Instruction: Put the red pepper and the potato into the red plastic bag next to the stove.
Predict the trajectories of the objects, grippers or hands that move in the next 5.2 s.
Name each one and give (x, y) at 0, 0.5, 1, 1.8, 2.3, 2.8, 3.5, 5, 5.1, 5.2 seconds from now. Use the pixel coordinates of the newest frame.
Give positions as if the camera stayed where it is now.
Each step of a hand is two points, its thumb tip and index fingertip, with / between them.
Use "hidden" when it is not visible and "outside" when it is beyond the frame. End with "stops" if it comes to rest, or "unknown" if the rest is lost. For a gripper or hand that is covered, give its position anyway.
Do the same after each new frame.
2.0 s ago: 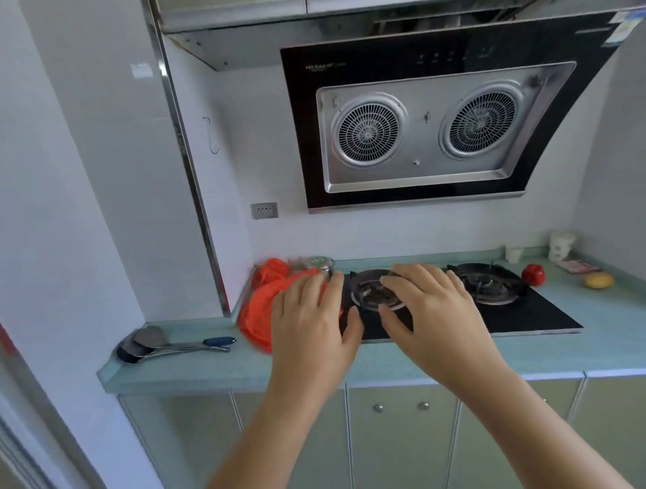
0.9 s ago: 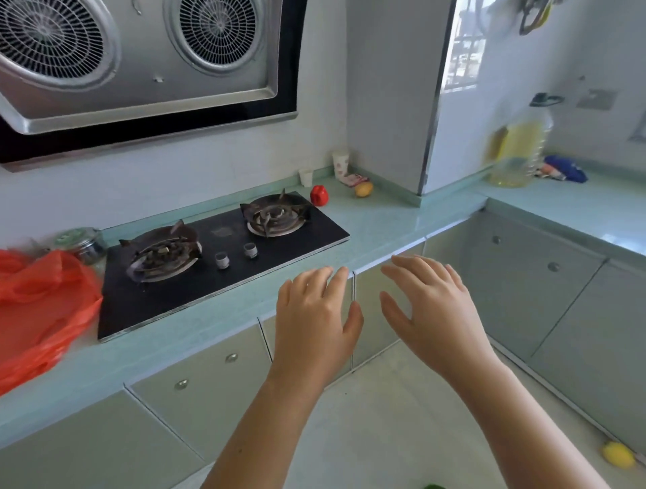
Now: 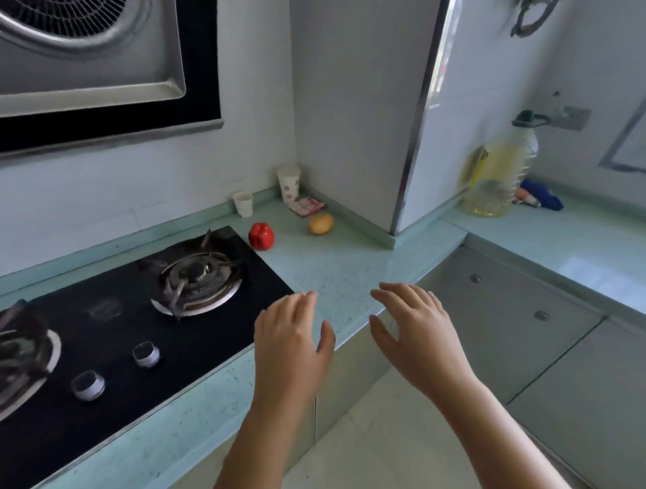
red bell pepper: (261, 237) (261, 237) (261, 237) (264, 235) (265, 234) (278, 225) (164, 307) outside outside outside
yellow potato: (321, 223) (321, 223) (321, 223) (317, 220) (315, 222) (310, 216) (204, 254) outside outside outside
left hand: (325, 320)/(313, 299) (307, 282)/(298, 264) (293, 242)/(287, 228) (273, 244)/(263, 231) (274, 241)/(266, 230) (284, 222)/(271, 214) (157, 296)/(140, 299) outside outside outside
right hand: (372, 315)/(375, 297) (331, 266)/(332, 254) (331, 229)/(330, 218) (321, 227)/(316, 215) (315, 231)/(311, 216) (308, 228)/(305, 207) (204, 280)/(194, 238) outside outside outside

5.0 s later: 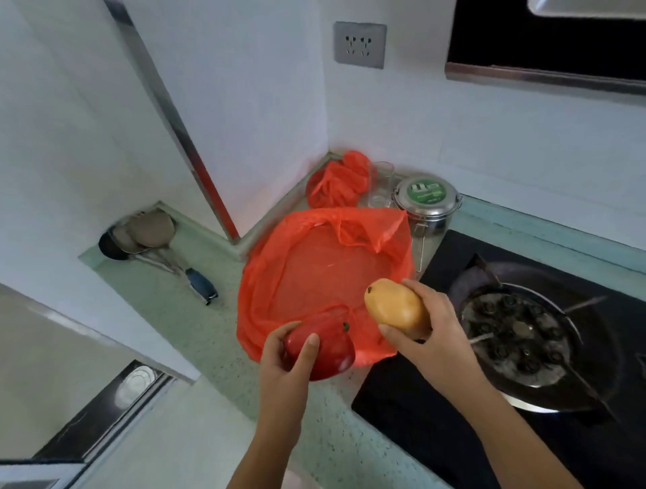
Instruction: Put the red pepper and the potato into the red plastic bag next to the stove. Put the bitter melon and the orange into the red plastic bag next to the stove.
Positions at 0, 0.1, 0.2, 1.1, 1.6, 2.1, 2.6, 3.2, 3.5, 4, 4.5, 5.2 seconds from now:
red bell pepper: (320, 346) (314, 319) (311, 295) (337, 236) (330, 233) (329, 239) (329, 239) (329, 239) hidden hidden hidden hidden
yellow potato: (397, 308) (389, 292) (379, 275) (362, 251) (362, 246) (360, 251) (360, 251) (360, 251) hidden hidden hidden hidden
left hand: (316, 336)/(305, 320) (309, 307)/(301, 293) (308, 283)/(300, 270) (327, 238)/(323, 225) (331, 234)/(326, 221) (325, 249)/(321, 224) (345, 312)/(353, 292) outside unknown
right hand: (379, 328)/(397, 279) (372, 310)/(393, 265) (361, 290)/(384, 250) (348, 252)/(374, 233) (350, 248)/(377, 229) (346, 255)/(366, 236) (358, 317)/(380, 305) outside unknown

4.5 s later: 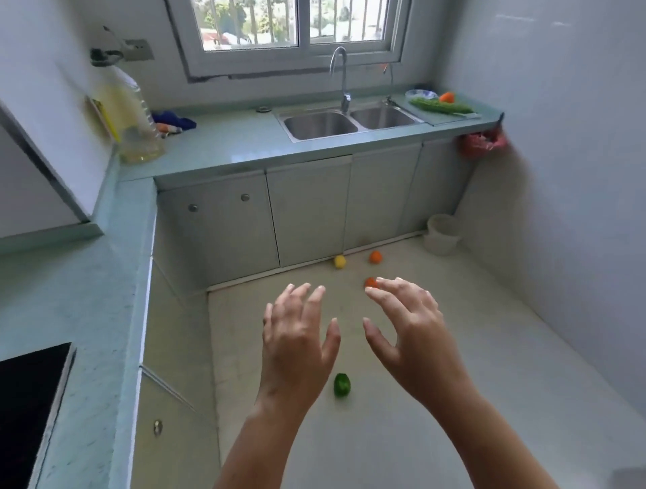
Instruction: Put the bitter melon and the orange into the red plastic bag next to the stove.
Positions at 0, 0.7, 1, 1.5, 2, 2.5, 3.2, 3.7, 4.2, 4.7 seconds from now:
left hand: (332, 318)/(319, 290) (493, 227)/(481, 214) (525, 206)/(515, 197) (508, 149)/(503, 143) (484, 131)/(477, 130) (493, 93)/(485, 92) (462, 93)/(458, 91) (449, 88)/(446, 85) (444, 104)/(441, 97) (445, 107)/(439, 103)
right hand: (366, 317)/(368, 291) (518, 227)/(517, 219) (549, 208)/(547, 203) (523, 145)/(523, 144) (504, 122)/(504, 123) (520, 87)/(519, 87) (485, 86)/(485, 87) (461, 86)/(463, 83) (445, 94)/(448, 89) (441, 101)/(445, 94)

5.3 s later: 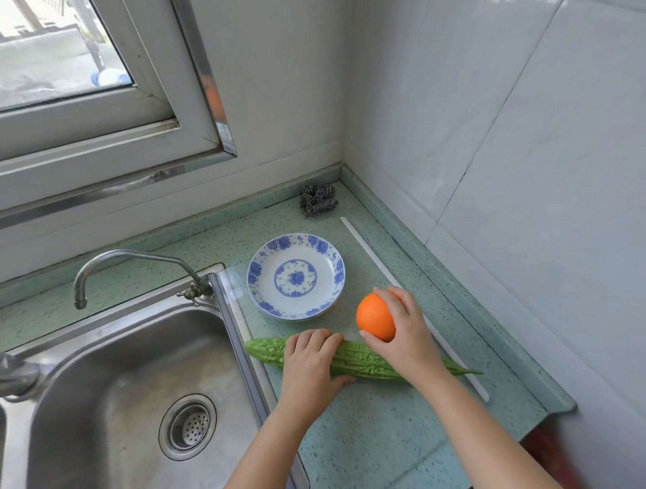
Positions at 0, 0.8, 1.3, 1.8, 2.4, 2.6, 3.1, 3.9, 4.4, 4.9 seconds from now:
green bitter melon: (348, 359) (332, 402) outside outside hidden hidden hidden hidden hidden hidden
orange: (380, 316) (456, 364) outside outside hidden hidden hidden hidden hidden hidden
left hand: (353, 391)/(340, 343) (357, 421)/(319, 393) outside outside unknown
right hand: (360, 330)/(373, 287) (430, 388)/(440, 323) outside/(515, 463) outside unknown

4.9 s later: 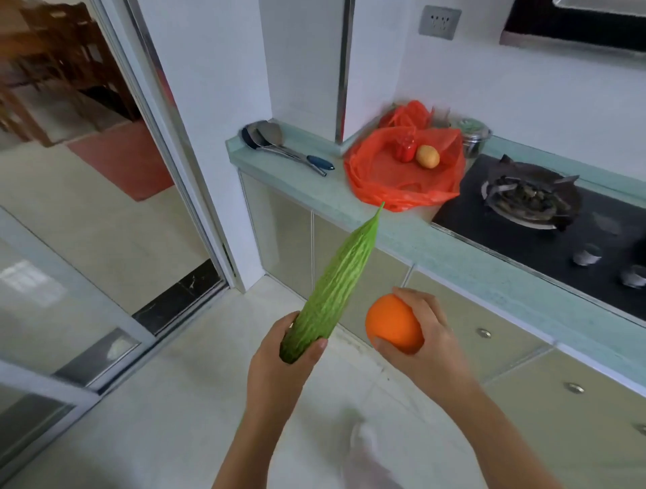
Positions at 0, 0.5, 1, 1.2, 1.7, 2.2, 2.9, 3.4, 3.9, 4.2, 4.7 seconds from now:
green bitter melon: (315, 321) (338, 170) (356, 148) (370, 143) (397, 154) (404, 164) stops
orange: (396, 324) (390, 174) (404, 154) (405, 148) (426, 151) (432, 153) (396, 142) (381, 148) stops
left hand: (323, 340)/(307, 317) (341, 190)/(335, 175) (363, 154)/(355, 149) (376, 151)/(372, 140) (404, 158)/(403, 149) (407, 174)/(405, 164) (379, 133)/(376, 135) (363, 133)/(361, 134) (372, 131)/(373, 130) (394, 145)/(397, 144) (451, 190)/(459, 192)
right hand: (372, 340)/(390, 290) (374, 183)/(389, 148) (389, 156)/(407, 133) (390, 148)/(410, 130) (413, 147)/(438, 135) (419, 148)/(442, 139) (385, 141)/(400, 128) (372, 149)/(385, 136) (381, 142)/(393, 134) (403, 150)/(417, 150) (463, 201)/(482, 207)

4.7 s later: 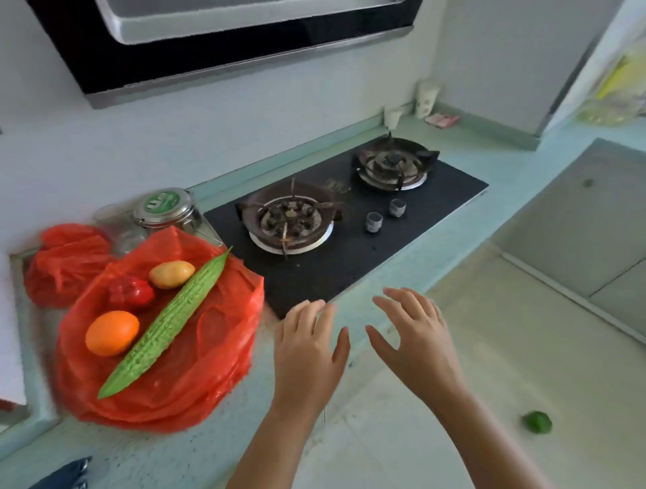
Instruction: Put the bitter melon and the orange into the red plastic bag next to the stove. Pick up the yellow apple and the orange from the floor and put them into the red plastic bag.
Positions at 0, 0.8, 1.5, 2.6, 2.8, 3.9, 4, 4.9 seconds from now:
left hand: (342, 325)/(332, 308) outside outside outside outside outside outside outside
right hand: (369, 323)/(377, 302) outside outside outside outside outside outside outside

